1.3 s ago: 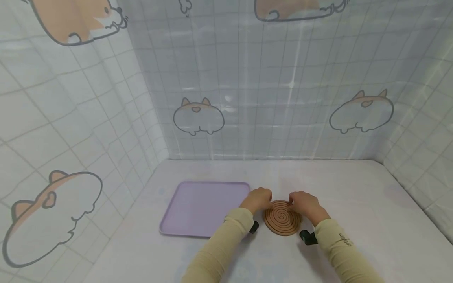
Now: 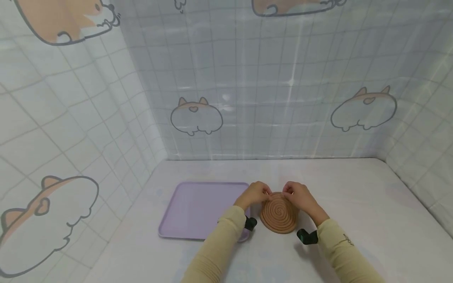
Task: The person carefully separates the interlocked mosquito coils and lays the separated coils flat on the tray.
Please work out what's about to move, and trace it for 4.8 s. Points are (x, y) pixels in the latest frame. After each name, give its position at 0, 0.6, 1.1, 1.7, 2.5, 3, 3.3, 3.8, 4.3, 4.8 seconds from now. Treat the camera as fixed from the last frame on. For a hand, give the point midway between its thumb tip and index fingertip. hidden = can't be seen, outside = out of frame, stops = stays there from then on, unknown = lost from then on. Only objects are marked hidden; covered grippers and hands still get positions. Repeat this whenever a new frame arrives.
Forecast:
brown spiral mosquito coil: (279, 212) (273, 187) (272, 171) (271, 169) (270, 166) (270, 164) (269, 165) (267, 164) (265, 166) (265, 168)
brown spiral mosquito coil: (279, 212) (273, 187) (272, 171) (271, 169) (270, 166) (271, 164) (270, 165) (268, 166) (266, 167) (266, 169)
left hand: (266, 200) (256, 179) (251, 168) (250, 169) (248, 168) (248, 167) (247, 167) (252, 163) (250, 166) (254, 168)
right hand: (278, 195) (277, 186) (281, 176) (285, 172) (284, 169) (283, 168) (281, 169) (280, 170) (277, 171) (274, 169)

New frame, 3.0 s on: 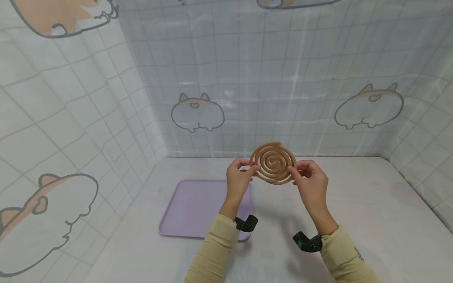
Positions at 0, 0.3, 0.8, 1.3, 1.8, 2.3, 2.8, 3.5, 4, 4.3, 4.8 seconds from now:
right hand: (287, 168) (285, 169) (283, 169) (281, 170) (278, 168) (275, 169) stops

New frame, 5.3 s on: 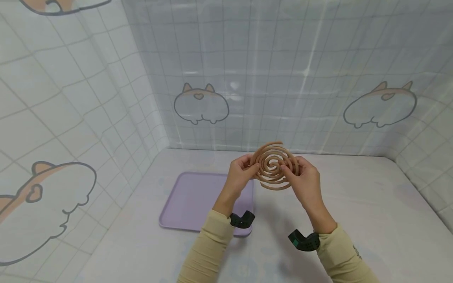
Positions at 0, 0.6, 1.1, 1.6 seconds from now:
brown spiral mosquito coil: (273, 164) (271, 166) (267, 170) (264, 172)

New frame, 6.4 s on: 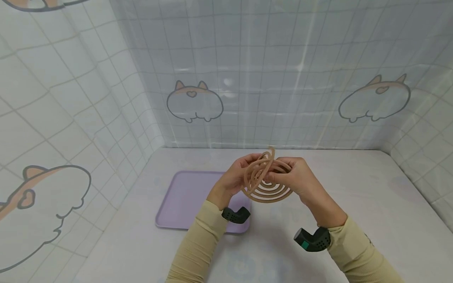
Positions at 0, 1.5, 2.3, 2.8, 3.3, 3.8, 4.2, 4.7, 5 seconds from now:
brown spiral mosquito coil: (259, 171) (270, 160) (265, 160) (262, 165) (265, 165) (261, 163) (257, 155) stops
brown spiral mosquito coil: (270, 181) (276, 174) (275, 171) (274, 177) (289, 177) (285, 172) (284, 162) stops
left hand: (257, 163) (260, 166) (256, 160) (258, 159) (245, 164) (241, 162) (237, 156) stops
right hand: (260, 174) (265, 163) (268, 161) (265, 166) (281, 164) (287, 170) (294, 170) (301, 163) (305, 161)

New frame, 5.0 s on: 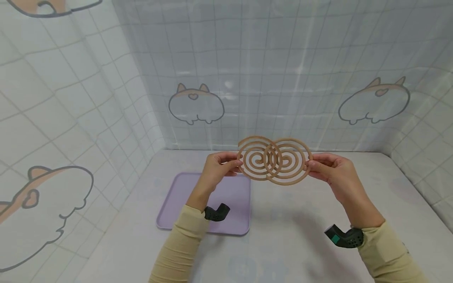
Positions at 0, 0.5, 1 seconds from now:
brown spiral mosquito coil: (258, 158) (252, 164) (233, 169)
brown spiral mosquito coil: (287, 161) (289, 167) (294, 170)
left hand: (235, 159) (230, 162) (212, 166)

